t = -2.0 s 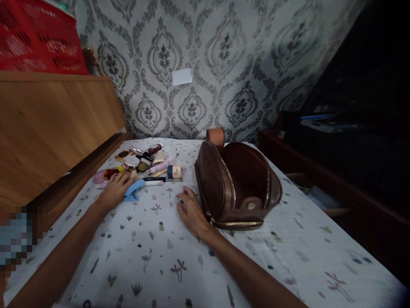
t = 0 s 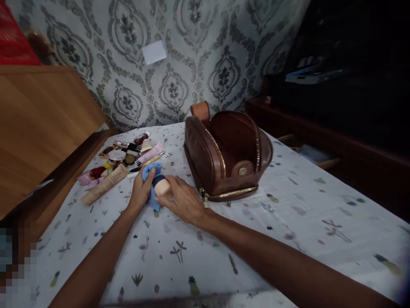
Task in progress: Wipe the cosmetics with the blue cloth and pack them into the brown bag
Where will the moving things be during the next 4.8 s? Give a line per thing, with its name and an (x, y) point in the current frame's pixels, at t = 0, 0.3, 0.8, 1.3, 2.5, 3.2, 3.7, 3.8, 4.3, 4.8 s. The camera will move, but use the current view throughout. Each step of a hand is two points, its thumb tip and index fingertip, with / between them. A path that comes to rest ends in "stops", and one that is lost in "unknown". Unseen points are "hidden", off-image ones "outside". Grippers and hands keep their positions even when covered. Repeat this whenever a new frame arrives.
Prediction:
blue cloth: (152, 181) (154, 189) (153, 192) (152, 194) (148, 197) (147, 202) (148, 202) (148, 201) stops
left hand: (154, 170)/(157, 167) (153, 168)/(164, 173) (159, 175)/(165, 175) (158, 173)/(164, 176) (161, 186)/(163, 171) (155, 176)/(155, 186) (155, 176)/(156, 183) (155, 176)/(157, 182) (158, 180)/(160, 172) (159, 181)/(162, 168)
right hand: (157, 195)/(164, 183) (162, 195)/(164, 174) (165, 195)/(162, 176) (166, 197)/(158, 180) (157, 197)/(160, 180) (162, 196)/(158, 176) (160, 196)/(164, 173) (159, 194)/(163, 174) (165, 180)/(165, 181) (163, 181)/(165, 182)

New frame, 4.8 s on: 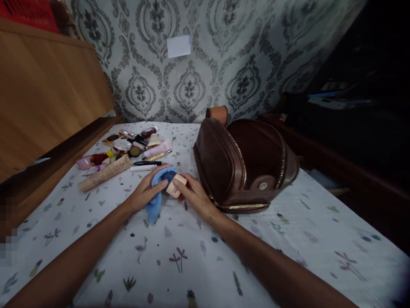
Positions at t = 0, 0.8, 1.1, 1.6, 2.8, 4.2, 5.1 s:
blue cloth: (156, 197) (155, 199) (157, 199) (160, 194) (156, 203) (158, 193) (152, 210)
cream jar with navy lid: (174, 185) (177, 178) (175, 180) (174, 182) (173, 184) (183, 181) (167, 187)
left hand: (168, 180)/(171, 166) (170, 179)/(169, 178) (170, 179)/(171, 172) (179, 196)/(172, 166) (173, 188)/(173, 170) (166, 185)/(169, 188) (160, 172)/(165, 174)
right hand: (173, 180)/(172, 182) (170, 188)/(178, 169) (173, 185)/(178, 165) (175, 181)/(177, 167) (179, 175)/(174, 169) (190, 164)/(178, 178) (164, 202)/(161, 178)

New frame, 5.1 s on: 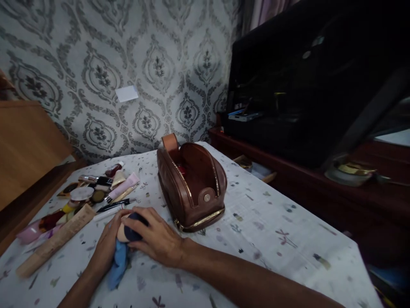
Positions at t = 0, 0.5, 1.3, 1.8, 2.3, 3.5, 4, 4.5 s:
blue cloth: (119, 261) (114, 268) (120, 254) (120, 252) (120, 252) (119, 256) (122, 253) (124, 252)
cream jar with navy lid: (130, 228) (124, 239) (178, 140) (175, 154) hidden (181, 161) stops
left hand: (122, 214)/(131, 213) (124, 218)/(120, 220) (134, 213)/(132, 227) (134, 215)/(131, 228) (135, 214)/(135, 227) (136, 215)/(136, 228) stops
right hand: (127, 247)/(119, 222) (120, 263)/(119, 219) (177, 144)/(179, 124) (172, 155)/(173, 148) (179, 169)/(176, 159) unknown

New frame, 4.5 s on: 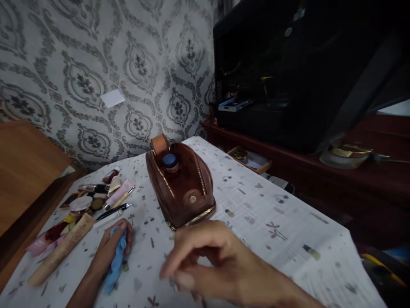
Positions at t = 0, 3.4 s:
blue cloth: (117, 259) (134, 169)
left hand: (129, 221)/(131, 233) (161, 174)/(165, 170)
right hand: (174, 288)/(162, 287) (168, 169)/(171, 166)

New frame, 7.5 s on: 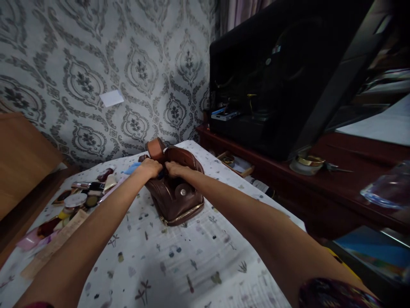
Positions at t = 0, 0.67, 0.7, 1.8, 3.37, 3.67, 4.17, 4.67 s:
blue cloth: hidden (115, 204) (113, 208) hidden (103, 190) (101, 192) (98, 196) (102, 201)
right hand: (165, 176)/(164, 170) (130, 193)/(123, 192) (127, 202)/(120, 201) (134, 215)/(126, 214) (134, 217)/(127, 217) stops

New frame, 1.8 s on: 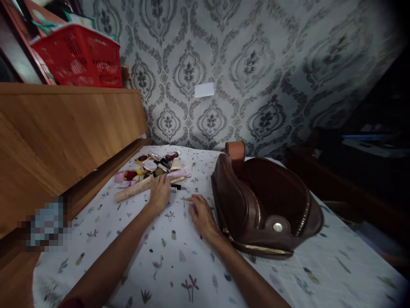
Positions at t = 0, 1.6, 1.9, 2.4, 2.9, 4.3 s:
blue cloth: hidden (166, 167) (165, 168) (164, 171) (167, 177) hidden
dark red bottle with white cap: (172, 157) (172, 157) (176, 154) (176, 153) (180, 157) (198, 171)
left hand: (168, 187)/(173, 179) (177, 156)/(173, 155) (175, 158)/(172, 154) (175, 157)/(174, 150) (178, 161)/(176, 153) (202, 172)/(196, 168)

